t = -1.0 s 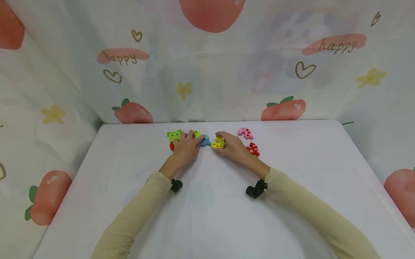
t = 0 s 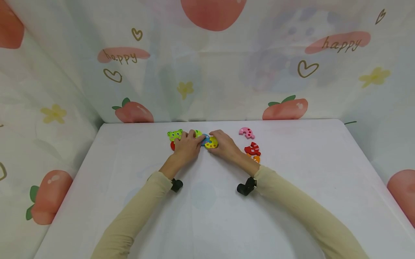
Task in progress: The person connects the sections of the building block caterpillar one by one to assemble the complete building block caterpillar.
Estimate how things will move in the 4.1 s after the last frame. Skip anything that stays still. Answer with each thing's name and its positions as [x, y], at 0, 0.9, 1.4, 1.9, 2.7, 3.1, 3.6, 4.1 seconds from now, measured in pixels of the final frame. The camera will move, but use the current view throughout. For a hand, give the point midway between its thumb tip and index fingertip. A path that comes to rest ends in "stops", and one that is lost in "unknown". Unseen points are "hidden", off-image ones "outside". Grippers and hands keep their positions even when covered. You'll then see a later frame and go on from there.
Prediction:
right hand: [216, 142] [220, 144] [245, 132] [251, 134] [257, 142] [260, 151] [255, 151] [254, 150]

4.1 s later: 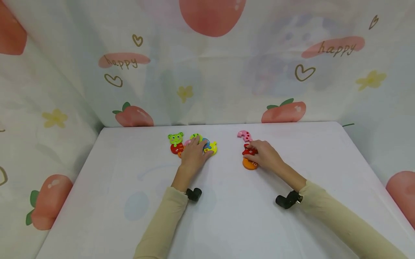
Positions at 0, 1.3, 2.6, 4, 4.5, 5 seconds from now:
red caterpillar block: [250, 150] [217, 142] stops
pink caterpillar block: [245, 135] [245, 135] [245, 135] [241, 136] [225, 134] [224, 135]
right hand: [253, 153] [222, 143] [233, 140] [245, 136] [229, 135] [228, 137]

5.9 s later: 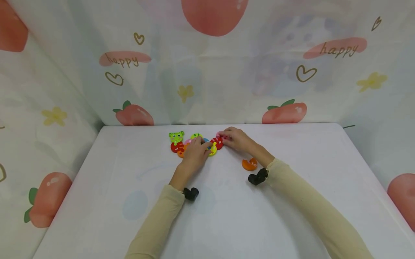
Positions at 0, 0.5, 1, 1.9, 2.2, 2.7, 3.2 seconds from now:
caterpillar front assembly with green head: [188, 143] [188, 143] [188, 143] [197, 148] [203, 153] stops
yellow caterpillar block: [213, 150] [213, 150] [213, 150] [222, 156] [229, 161] stops
red caterpillar block: [217, 143] [217, 143] [217, 143] [226, 149] [232, 154] stops
pink caterpillar block: [223, 136] [223, 137] [223, 137] [232, 143] [239, 147] stops
orange caterpillar tail block: [250, 165] [250, 165] [250, 165] [252, 161] [248, 154] stops
left hand: [219, 148] [219, 148] [221, 148] [229, 155] [235, 161] [230, 157] [203, 158]
right hand: [228, 138] [237, 141] [257, 163] [254, 163] [253, 153] stops

